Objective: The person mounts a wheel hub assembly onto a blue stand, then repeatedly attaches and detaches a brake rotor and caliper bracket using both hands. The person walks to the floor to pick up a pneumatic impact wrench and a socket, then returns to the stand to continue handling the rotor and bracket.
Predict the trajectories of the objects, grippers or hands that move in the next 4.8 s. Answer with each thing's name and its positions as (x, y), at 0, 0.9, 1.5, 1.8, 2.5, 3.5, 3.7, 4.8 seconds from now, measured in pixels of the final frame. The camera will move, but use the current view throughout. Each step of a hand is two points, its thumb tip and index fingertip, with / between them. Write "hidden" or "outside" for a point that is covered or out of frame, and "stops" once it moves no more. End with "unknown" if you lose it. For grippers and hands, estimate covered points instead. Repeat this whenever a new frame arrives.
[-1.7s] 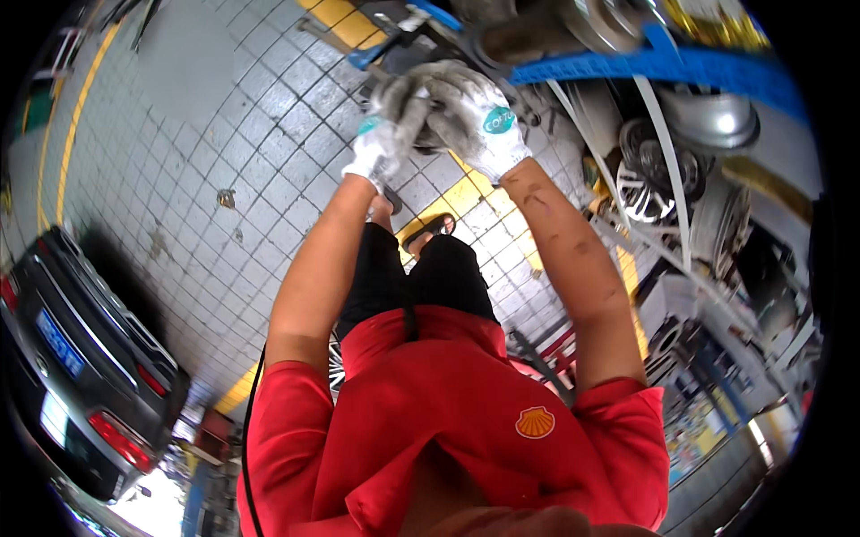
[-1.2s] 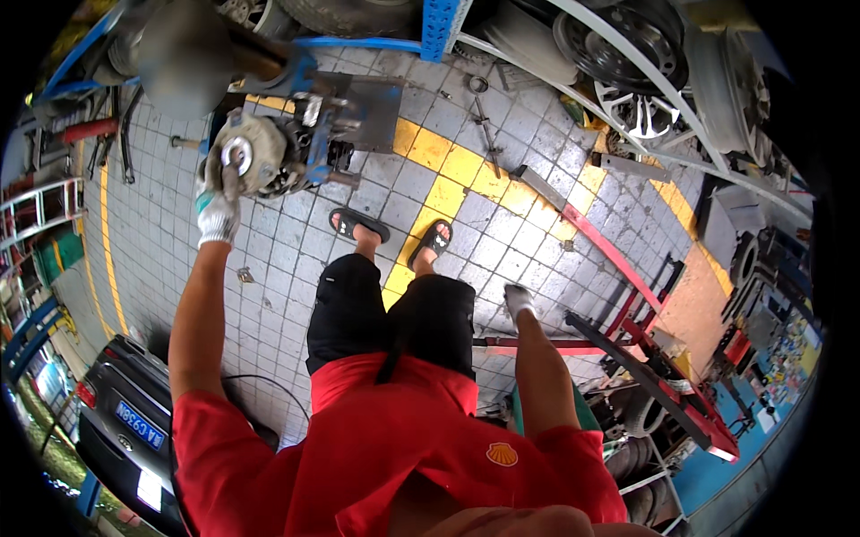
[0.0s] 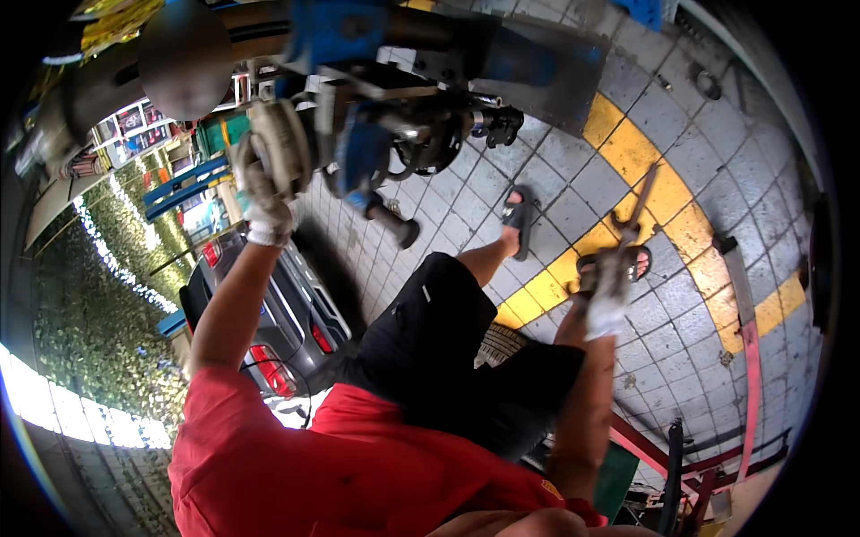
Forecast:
coil spring strut assembly with round top mount: (336, 138) (331, 127) (319, 128) (321, 128) (321, 122) (358, 106) (334, 100) (356, 112)
threaded spring compressor rod with hooks: (626, 235) (476, 353) (622, 259) (316, 347) (316, 347) hidden hidden hidden
left hand: (258, 173)/(253, 135) (282, 146)/(264, 120) (335, 197)/(371, 184) (350, 164)/(372, 153) (365, 164)/(378, 145) (398, 139)/(418, 149) (369, 131)/(404, 139) (371, 133)/(416, 148)
right hand: (612, 258)/(604, 251) (517, 330)/(513, 334) (639, 268)/(647, 261) (434, 161)/(440, 182) (447, 194)/(476, 174) (90, 162)/(92, 140) unknown

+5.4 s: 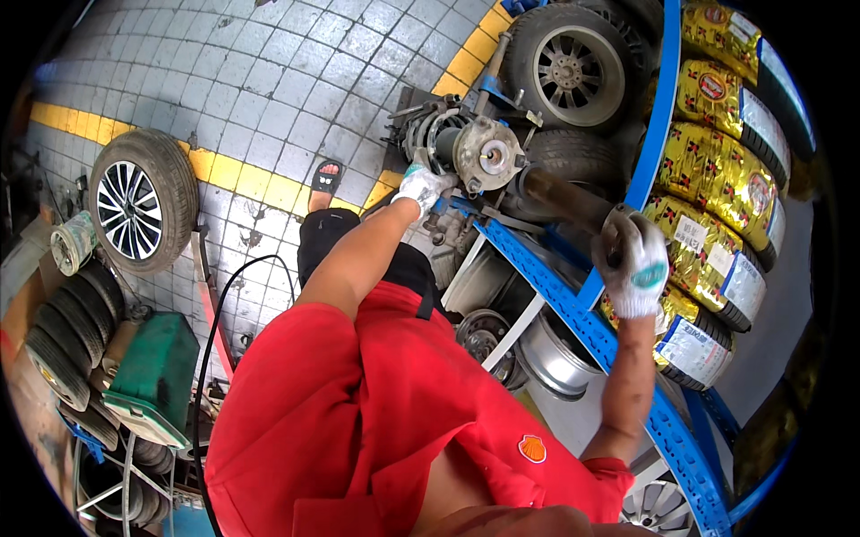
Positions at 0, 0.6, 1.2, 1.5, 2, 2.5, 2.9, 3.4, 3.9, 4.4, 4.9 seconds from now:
metal T-bar crank handle: (626, 255) (632, 232) (624, 238) (623, 218) (627, 220) (640, 224) (637, 219) (630, 212) (641, 223) (645, 225) (631, 235)
left hand: (458, 180)/(435, 164) (448, 177)/(425, 158) (630, 261)/(626, 221) (627, 261)/(634, 219) (628, 256)/(631, 213) (627, 236)/(637, 209) (629, 256)/(634, 227) (628, 265)/(638, 227) (627, 258)/(637, 222) (627, 260)/(637, 224) (627, 252)/(633, 229)
right hand: (606, 238)/(620, 235) (624, 185)/(617, 179) (609, 178)/(600, 164) (655, 179)/(645, 166) (612, 287)/(627, 272) (600, 287)/(602, 283) (646, 150)/(639, 135) (663, 234)/(657, 214) (624, 283)/(634, 264) (638, 274)/(636, 257) (582, 207)/(576, 191)

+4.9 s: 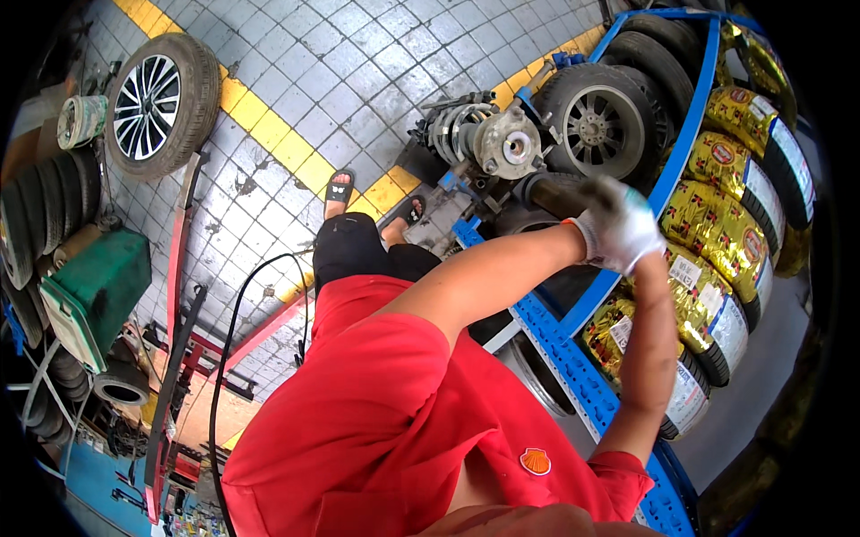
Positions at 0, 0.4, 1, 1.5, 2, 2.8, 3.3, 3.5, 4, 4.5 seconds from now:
coil spring strut assembly with round top mount: (489, 140) (489, 140) (489, 140) (489, 140) (489, 140) (489, 140) (479, 127) (474, 127) (498, 150) (482, 142)
metal T-bar crank handle: (634, 239) (646, 262) (641, 245) (646, 251) (637, 234) (635, 247) (625, 266) (640, 260) stops
left hand: (628, 256)/(636, 236) (631, 267)/(641, 238) (622, 249)/(632, 230) (629, 268)/(640, 236) (626, 240)/(636, 220) (629, 255)/(638, 230) (453, 111)/(435, 103) (459, 94)/(449, 96) (496, 117)/(465, 109) (496, 114)/(480, 108)
right hand: (597, 190)/(593, 176) (637, 292)/(648, 276) (629, 207)/(630, 190) (637, 282)/(653, 272) (622, 200)/(624, 177) (629, 185)/(624, 175) (607, 224)/(616, 205) (561, 223)/(567, 209) (542, 164)/(550, 162) (509, 137)/(529, 136)

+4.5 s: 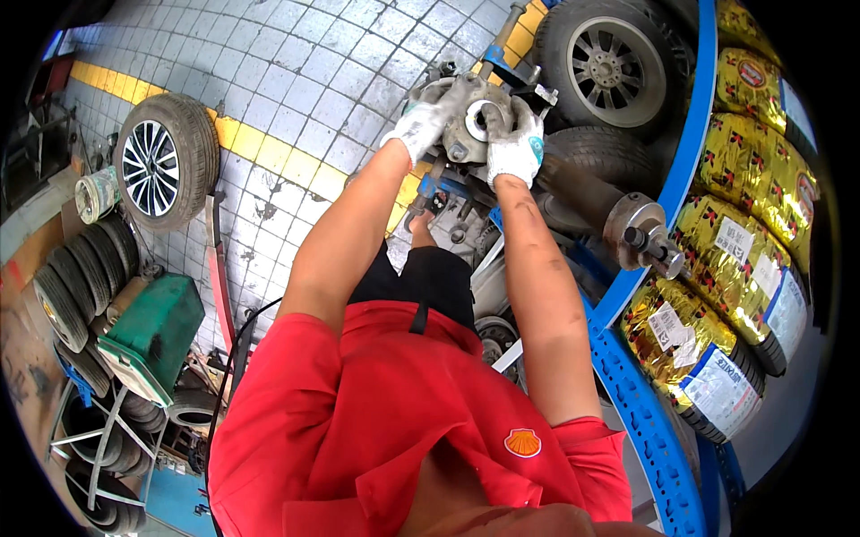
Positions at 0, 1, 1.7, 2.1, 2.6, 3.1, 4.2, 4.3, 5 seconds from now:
coil spring strut assembly with round top mount: (470, 121) (471, 127) (452, 131) (464, 134) (475, 141) (476, 142) (460, 135) (459, 137) (468, 142)
left hand: (462, 89)/(452, 84) (453, 118)/(444, 119) (435, 124)/(426, 129) (456, 119)/(443, 134) (472, 124)/(465, 124) (477, 117)/(466, 110) (461, 113)/(445, 104) (462, 114)/(446, 105) (462, 134)/(459, 121)
right hand: (490, 111)/(516, 102) (508, 105)/(508, 108) (492, 102)/(494, 103) (504, 114)/(505, 119) (530, 127)/(517, 132) (536, 129)/(529, 133) (524, 135)/(517, 136) (525, 134)/(517, 135) (525, 144)/(539, 146)

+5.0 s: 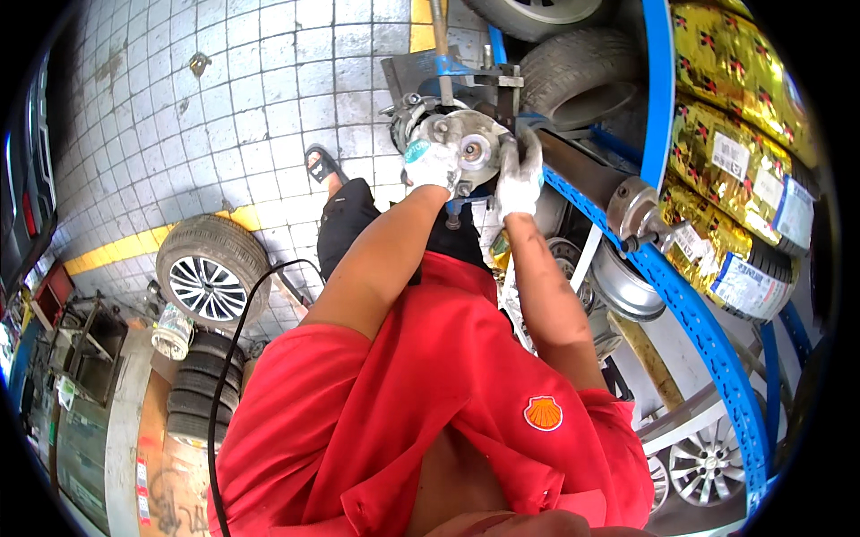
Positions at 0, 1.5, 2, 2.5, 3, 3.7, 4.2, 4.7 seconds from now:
metal T-bar crank handle: (658, 234) (679, 226) (654, 238) (680, 210) (682, 221) (726, 201) (734, 166) (759, 158)
left hand: (452, 147)/(442, 133) (479, 122)/(458, 125) (469, 137)/(456, 128) (455, 131)/(446, 127) (458, 132)/(449, 133) (471, 212)/(458, 192) (473, 183)/(461, 171) (474, 187)/(461, 180)
right hand: (510, 141)/(522, 128) (698, 164)/(698, 147) (604, 241)/(624, 211) (693, 144)/(717, 121) (695, 180)/(710, 161) (727, 180)/(723, 173) (717, 174)/(726, 160) (739, 229)/(751, 202)

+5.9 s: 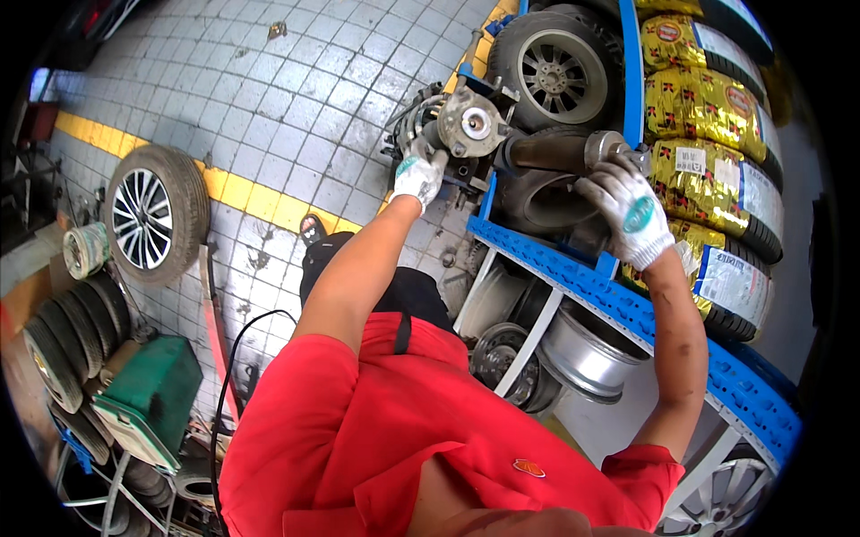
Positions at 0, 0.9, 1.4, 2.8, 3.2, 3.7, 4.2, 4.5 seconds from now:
coil spring strut assembly with round top mount: (457, 124) (464, 130) (468, 133) (452, 147) (458, 142) (464, 134) (458, 139) (458, 140)
metal T-bar crank handle: (633, 164) (617, 134) (641, 165) (627, 201) (636, 164) stops
left hand: (445, 152)/(425, 140) (458, 119)/(447, 129) (481, 96)/(461, 107) (451, 116)/(441, 124) (465, 114)/(449, 128) (472, 99)/(458, 110) (462, 102)/(449, 107) (464, 108)/(452, 113)
right hand: (599, 228)/(589, 191) (579, 112)/(585, 118) (612, 147)/(620, 141) (622, 207)/(613, 222) (639, 172)/(629, 161) (581, 205)/(599, 168) (585, 184)/(576, 143) (580, 152)/(581, 130)

